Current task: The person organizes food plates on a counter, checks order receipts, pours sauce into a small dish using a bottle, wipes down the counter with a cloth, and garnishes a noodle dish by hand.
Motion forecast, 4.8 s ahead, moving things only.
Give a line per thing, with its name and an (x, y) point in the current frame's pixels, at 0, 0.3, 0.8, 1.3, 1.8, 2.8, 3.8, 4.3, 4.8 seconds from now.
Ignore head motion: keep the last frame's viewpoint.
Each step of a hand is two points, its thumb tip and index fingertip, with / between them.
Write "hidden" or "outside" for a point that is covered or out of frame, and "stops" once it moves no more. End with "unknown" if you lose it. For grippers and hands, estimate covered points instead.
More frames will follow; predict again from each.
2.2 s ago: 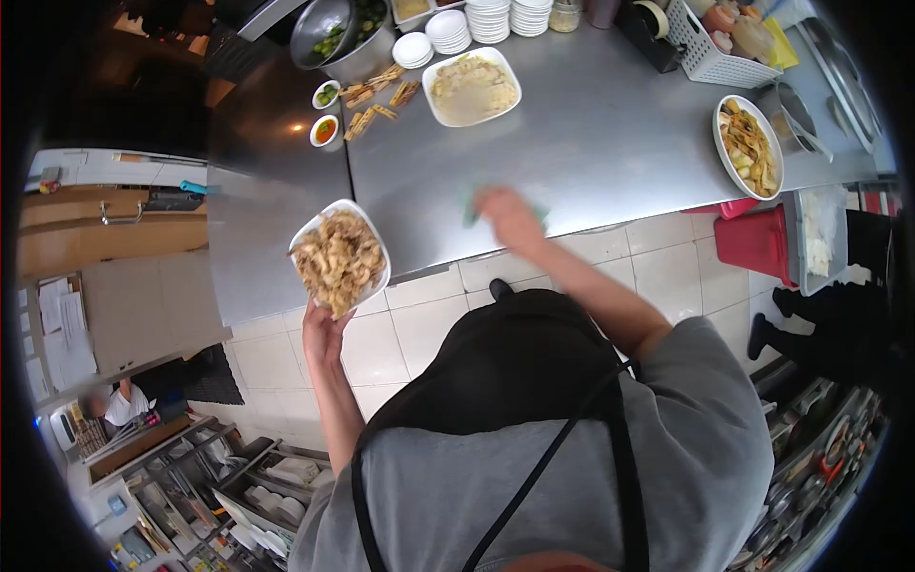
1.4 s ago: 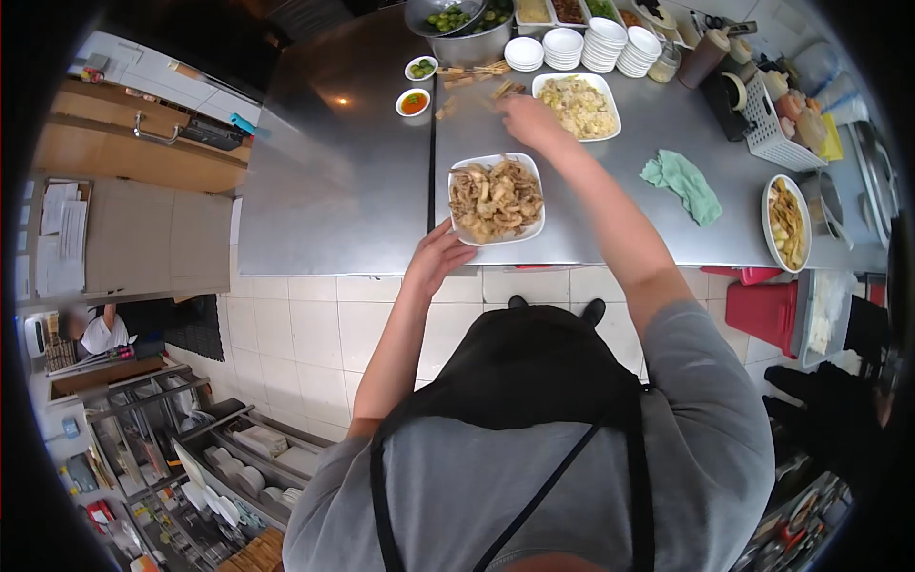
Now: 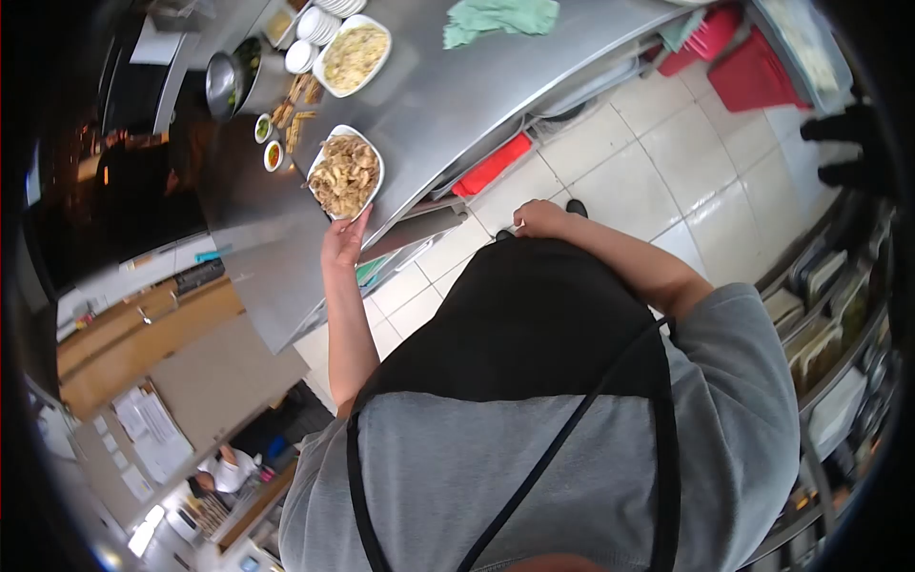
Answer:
white square plate of fried meat: (345, 174) (342, 166) (346, 160) (350, 168) (342, 172) (187, 198) stops
white square plate of fried rice: (353, 56) (353, 56) (353, 56) (353, 56) (353, 56) (309, 103) (178, 152) stops
green cleaning cloth: (497, 19) (497, 19) (497, 19) (497, 19) (497, 19) (497, 19) (497, 19) (493, 3) outside
left hand: (349, 219)/(352, 204) (344, 214)/(352, 199) (338, 211)/(348, 197) (334, 212)/(343, 196) (338, 216)/(337, 198) (261, 234)/(264, 230) (309, 193)/(308, 187) (527, 32)/(532, 9) (441, 5)/outside
right hand: (514, 231)/(518, 225) (470, 227)/(469, 229) (437, 186)/(434, 179) (457, 193)/(459, 193) (337, 121)/(348, 112) (344, 83)/(348, 75) (362, 82)/(363, 74) outside/(706, 2) outside

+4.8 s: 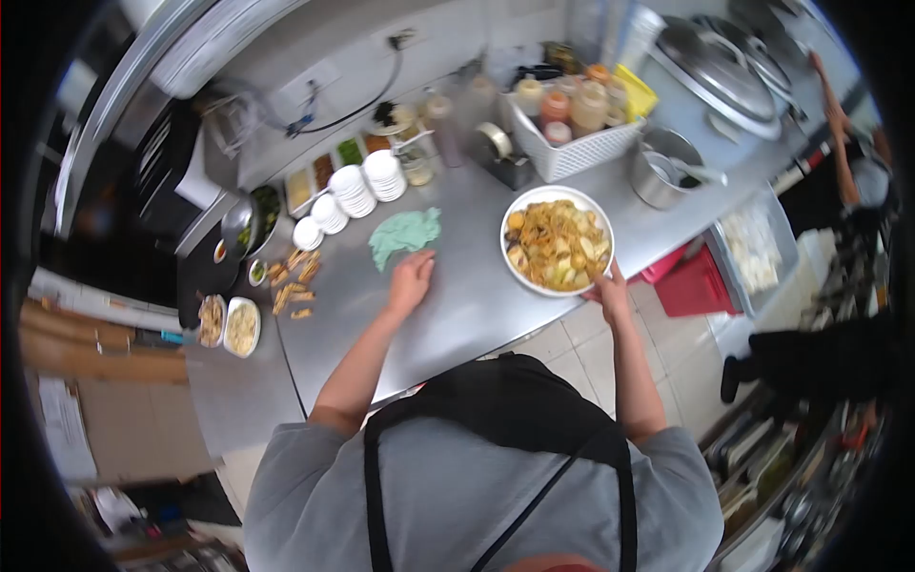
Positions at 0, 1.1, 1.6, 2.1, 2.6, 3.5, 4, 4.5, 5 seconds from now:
round white bowl of noodles: (558, 240) (348, 313) stops
green cleaning cloth: (405, 233) (378, 239) stops
left hand: (429, 262)/(430, 251) (314, 349)/(309, 337) (315, 340)/(310, 332) (310, 340)/(308, 332) (285, 320)/(282, 317) (267, 333)/(269, 330) (275, 305)/(271, 300) (268, 291)/(264, 283) (275, 284)/(270, 279)
right hand: (593, 274)/(604, 254) (346, 157)/(349, 155) (327, 153)/(329, 152) (327, 291)/(321, 288) (315, 266)/(306, 262) (312, 156)/(314, 153) (326, 276)/(325, 274) (334, 287)/(328, 282) (333, 282)/(334, 279)

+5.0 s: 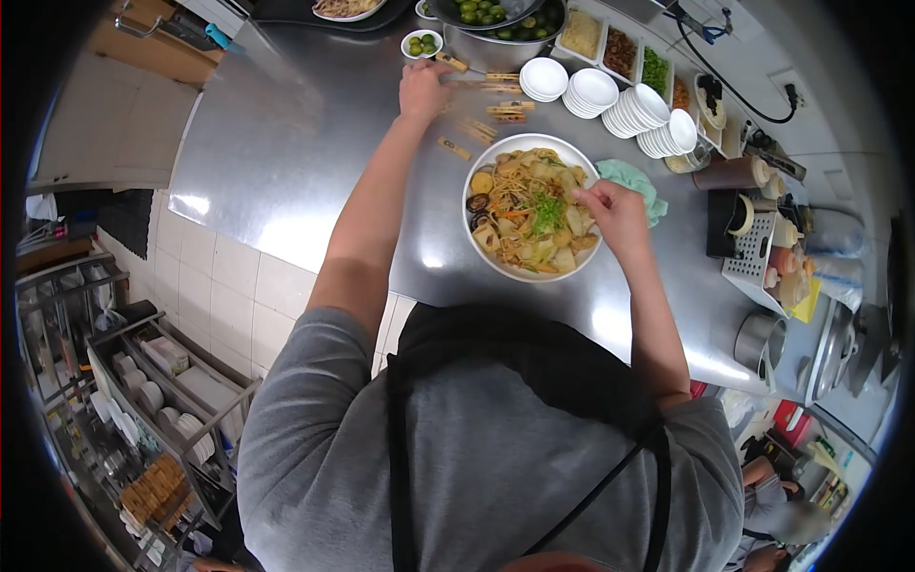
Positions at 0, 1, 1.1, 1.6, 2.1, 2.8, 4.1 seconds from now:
round white bowl of noodles: (535, 207) (520, 215) (491, 230) (316, 185) (286, 127) (283, 165) (283, 165)
green cleaning cloth: (635, 189) (635, 189) (635, 189) (638, 212) (612, 187) (615, 239) (421, 374)
left hand: (449, 84)/(447, 73) (453, 225)/(459, 199) (424, 241)/(434, 216) (291, 236)/(296, 220) (286, 183)/(263, 181) (285, 192)/(278, 172) (466, 129)/(461, 114)
right hand: (582, 197)/(584, 194) (592, 220)/(582, 222) (569, 228)/(559, 231) (643, 210)/(645, 193) (607, 173)/(616, 155) (629, 227)/(629, 211) (432, 338)/(410, 342)

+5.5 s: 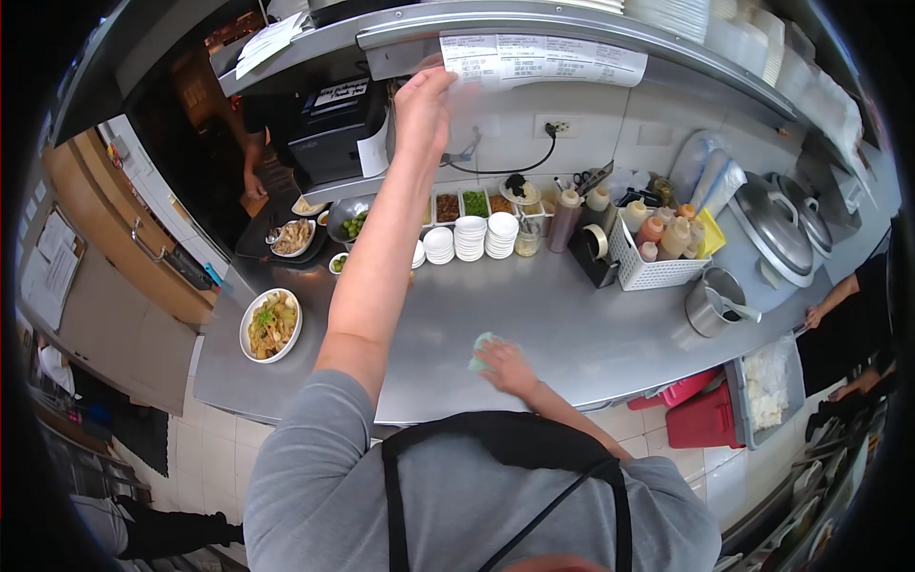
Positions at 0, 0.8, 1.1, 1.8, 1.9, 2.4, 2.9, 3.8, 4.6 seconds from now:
green cleaning cloth: (485, 352) (633, 339) stops
printed order receipt: (469, 60) (420, 71) stops
printed order receipt: (525, 57) (525, 57) (525, 57) (481, 65) stops
printed order receipt: (575, 60) (575, 60) (575, 60) (575, 60) (575, 60) (539, 86) (542, 86) (486, 306) (474, 274)
left hand: (449, 72)/(454, 69) (397, 65)/(403, 70) (382, 50)/(395, 58) (382, 313)/(390, 314) (379, 326)/(388, 326) (379, 337)/(386, 336) (390, 347)/(398, 346) (481, 307)/(483, 283) (445, 282)/(447, 278)
right hand: (484, 374)/(480, 352) (624, 292)/(634, 285) (543, 158)/(551, 134) (480, 95)/(485, 98) (478, 84)/(479, 83) (530, 105)/(537, 106) (527, 108)/(526, 107) (509, 277)/(502, 269) (488, 274)/(487, 267)

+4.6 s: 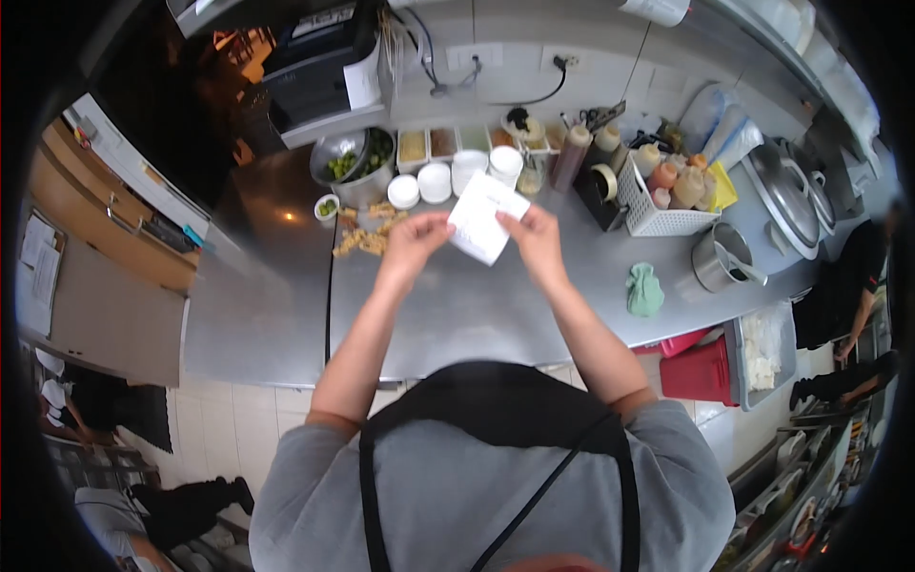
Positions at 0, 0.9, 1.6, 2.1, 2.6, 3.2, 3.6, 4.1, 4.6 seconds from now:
printed order receipt: (486, 217) (479, 181) (478, 180) (477, 180) (461, 198) (470, 234) (469, 218) (500, 220) (515, 260)
right hand: (500, 217)/(498, 209) (506, 158)/(507, 150) (505, 155)/(506, 148) (505, 155)/(506, 147) (486, 206)/(488, 174) (491, 244)/(487, 217) (493, 230)/(489, 201) (517, 230)/(517, 205) (534, 270)/(525, 255)

